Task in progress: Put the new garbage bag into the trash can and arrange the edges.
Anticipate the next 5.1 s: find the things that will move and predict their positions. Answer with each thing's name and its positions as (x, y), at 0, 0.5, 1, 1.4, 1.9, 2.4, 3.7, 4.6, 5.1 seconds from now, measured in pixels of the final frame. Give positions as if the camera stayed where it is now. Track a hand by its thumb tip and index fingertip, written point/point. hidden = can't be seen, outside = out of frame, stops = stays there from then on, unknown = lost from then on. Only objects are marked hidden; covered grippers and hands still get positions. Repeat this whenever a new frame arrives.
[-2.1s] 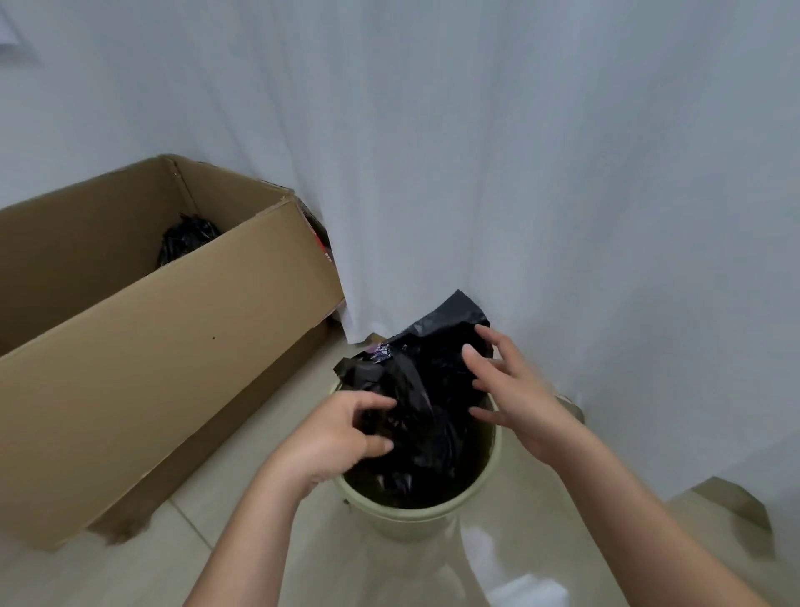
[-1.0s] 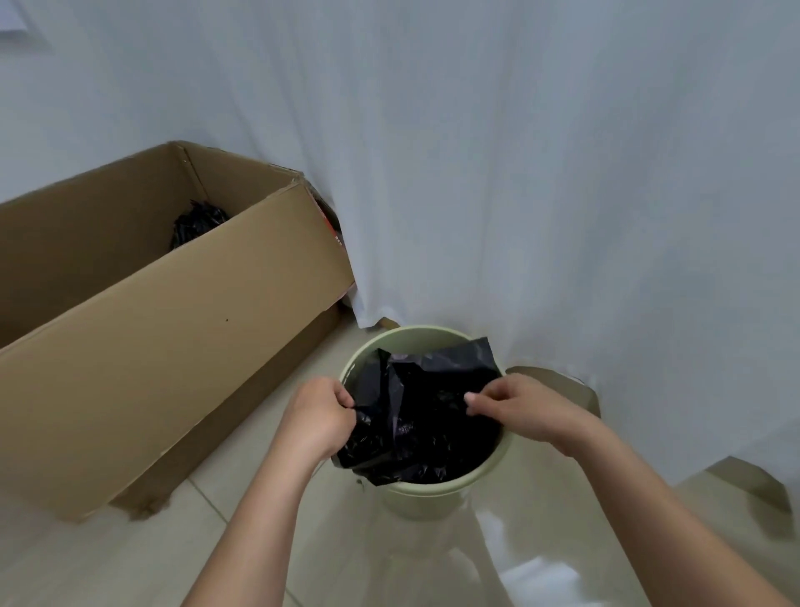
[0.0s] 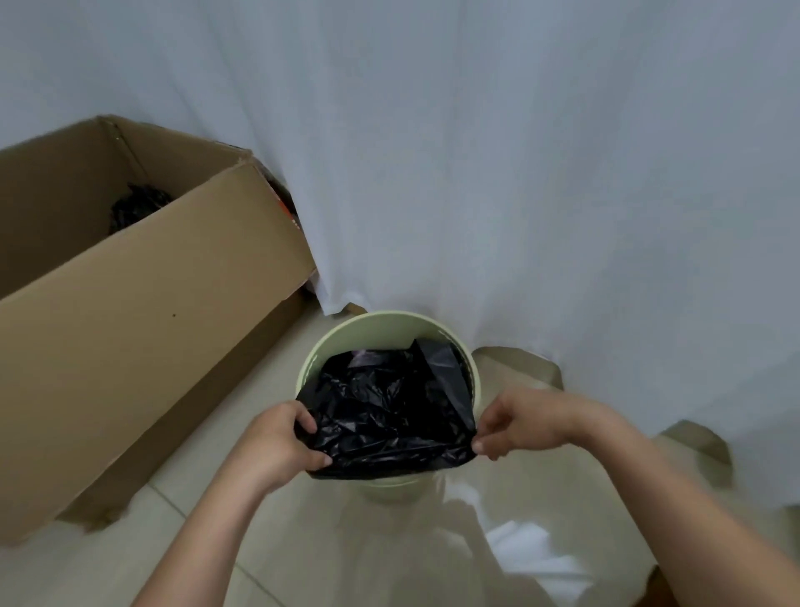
new black garbage bag: (390, 411) (387, 412) (390, 410) (389, 415) (395, 415) (392, 408) (444, 439) (443, 434) (435, 434)
light green trash can: (389, 407) (389, 407) (389, 407) (389, 407) (389, 407) (390, 411) (446, 439) (445, 439) (438, 439)
left hand: (330, 456)/(314, 429) (360, 454)/(321, 413) (378, 485)/(301, 393) (377, 485)/(300, 410) (321, 456)/(307, 443) (324, 395)/(298, 387) (379, 389)/(372, 366) (354, 351)/(359, 363) (368, 368)/(363, 349)
right hand: (470, 446)/(482, 455) (445, 387)/(465, 393) (489, 433)/(501, 426) (491, 431)/(499, 417) (481, 394)/(486, 376) (458, 359)/(471, 345) (509, 374)/(503, 339) (503, 342)/(496, 340) (470, 360)/(465, 341)

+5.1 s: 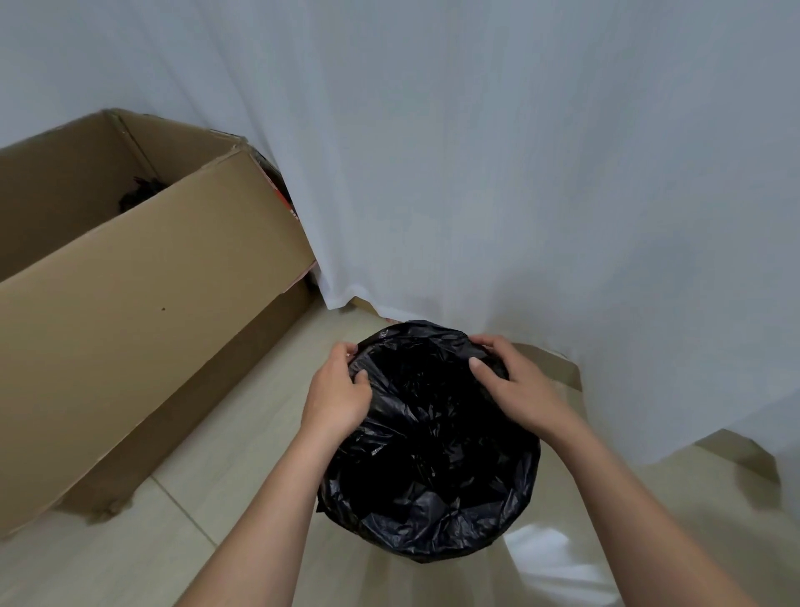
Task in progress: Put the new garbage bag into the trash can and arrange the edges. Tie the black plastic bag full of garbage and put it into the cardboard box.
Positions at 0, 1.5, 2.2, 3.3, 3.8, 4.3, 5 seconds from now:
new black garbage bag: (429, 441) (402, 390) (396, 388) (478, 401) stops
light green trash can: (429, 447) (403, 410) (396, 406) (461, 462) stops
left hand: (360, 366)/(356, 346) (334, 403)/(328, 410) (336, 440)/(316, 399) (506, 376)/(478, 317) outside outside outside
right hand: (470, 360)/(466, 339) (461, 377)/(481, 356) (460, 415)/(458, 392) (545, 414)/(576, 341) outside outside outside

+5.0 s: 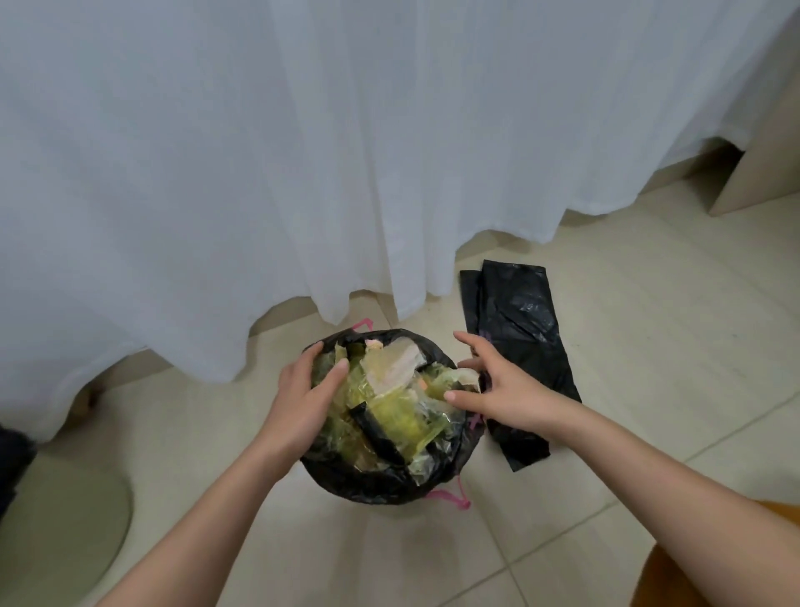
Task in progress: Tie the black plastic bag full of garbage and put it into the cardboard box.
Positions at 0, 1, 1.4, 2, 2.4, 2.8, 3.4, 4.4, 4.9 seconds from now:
full black garbage bag with pink drawstring: (390, 415) (423, 401) (425, 403) (425, 398) (429, 393) (436, 400) (451, 423) (450, 426) (438, 420)
gray trash can: (390, 438) (434, 433) (449, 436) stops
left hand: (344, 356)/(327, 338) (345, 337)/(336, 339) (342, 331)/(371, 346) (361, 319)/(355, 340) (340, 322)/(346, 331) (306, 297)/(321, 307) (464, 348)/(444, 269) (403, 296)/(434, 309) (401, 326)/(407, 315)
right hand: (441, 393)/(452, 330) (509, 404)/(505, 340) (507, 362)/(503, 317) (517, 326)/(513, 295) (534, 392)/(551, 394) (559, 271)/(543, 281) (492, 270)/(481, 225) (503, 264)/(509, 269) (468, 352)/(467, 354)

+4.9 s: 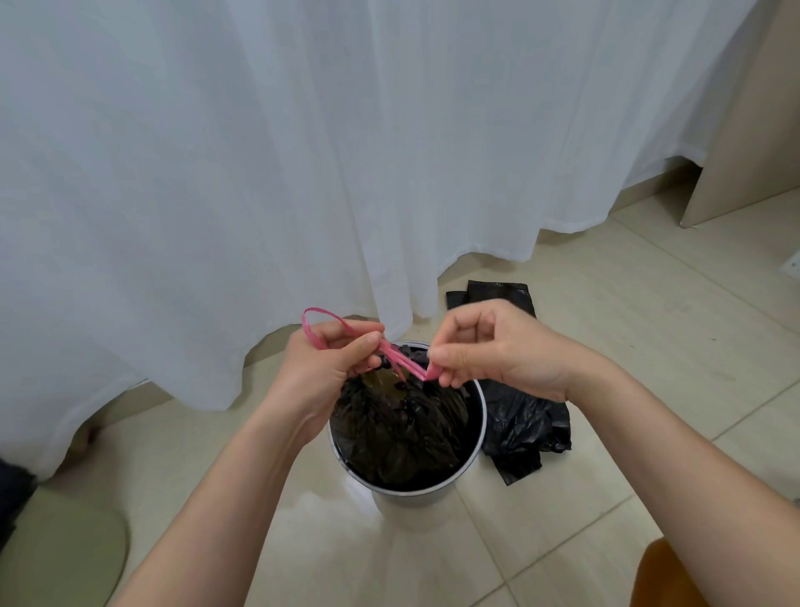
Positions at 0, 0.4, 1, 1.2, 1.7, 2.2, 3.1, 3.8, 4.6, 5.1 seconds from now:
full black garbage bag with pink drawstring: (405, 421) (406, 423) (408, 425) (410, 423) (408, 415) (409, 421) (421, 429) (417, 428) stops
left hand: (376, 340)/(381, 330) (393, 367)/(396, 354) (409, 352)/(404, 352) (407, 343)/(403, 346) (354, 375)/(354, 387) (384, 331)/(376, 354) (427, 373)/(438, 368) (404, 355)/(404, 362) (406, 379)/(405, 360) (396, 370)/(398, 357)
right hand: (431, 357)/(431, 360) (425, 347)/(393, 337) (409, 360)/(396, 364) (417, 339)/(412, 343) (485, 329)/(480, 343) (445, 311)/(450, 331) (437, 300)/(412, 316) (447, 354)/(445, 358) (411, 372)/(414, 361) (416, 369)/(398, 357)

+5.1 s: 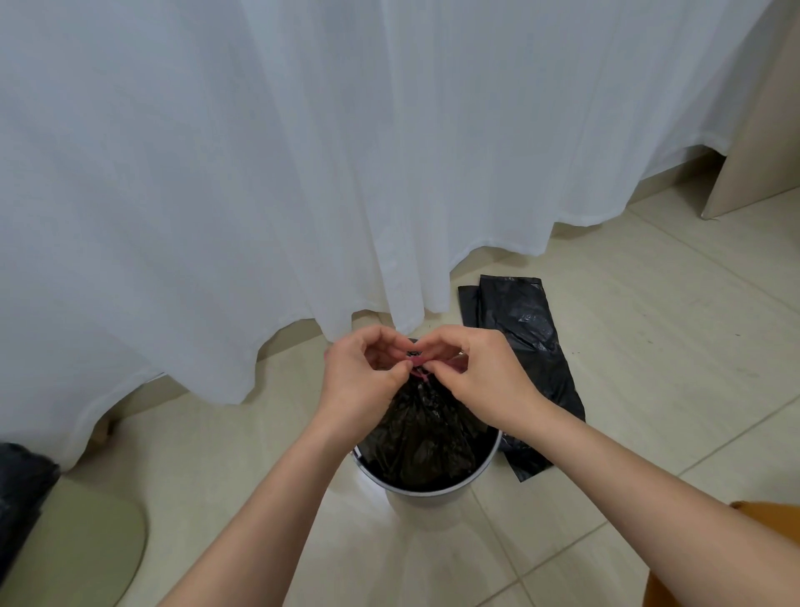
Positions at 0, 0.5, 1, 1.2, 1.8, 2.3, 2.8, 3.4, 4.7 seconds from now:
full black garbage bag with pink drawstring: (425, 426) (428, 423) (429, 422) (430, 420) (429, 422) (425, 415) (424, 415) (422, 415) (398, 350)
left hand: (409, 364)/(411, 351) (407, 365)/(413, 365) (423, 362)/(417, 372) (424, 366)/(418, 372) (420, 369)/(418, 374) (387, 370)/(386, 376) (390, 376)/(383, 379) (371, 427)/(361, 378) (340, 322)/(337, 326)
right hand: (429, 364)/(411, 351) (424, 367)/(426, 344) (427, 363)/(431, 349) (425, 365)/(428, 353) (424, 370)/(433, 357) (464, 359)/(461, 357) (469, 346)/(465, 346) (471, 425)/(465, 380) (456, 302)/(462, 306)

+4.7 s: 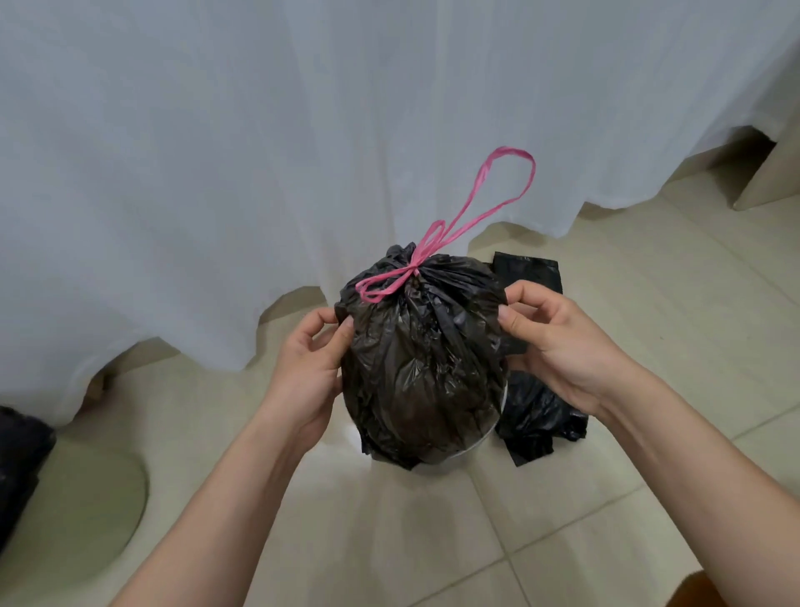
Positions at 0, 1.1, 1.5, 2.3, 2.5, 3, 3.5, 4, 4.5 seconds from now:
full black garbage bag with pink drawstring: (422, 357) (468, 301) (476, 332) hidden hidden hidden hidden hidden hidden
left hand: (359, 316)/(356, 323) (368, 296)/(363, 298) (320, 363)/(303, 356) unknown
right hand: (492, 310)/(499, 317) (557, 317)/(568, 312) (604, 338)/(630, 336) unknown

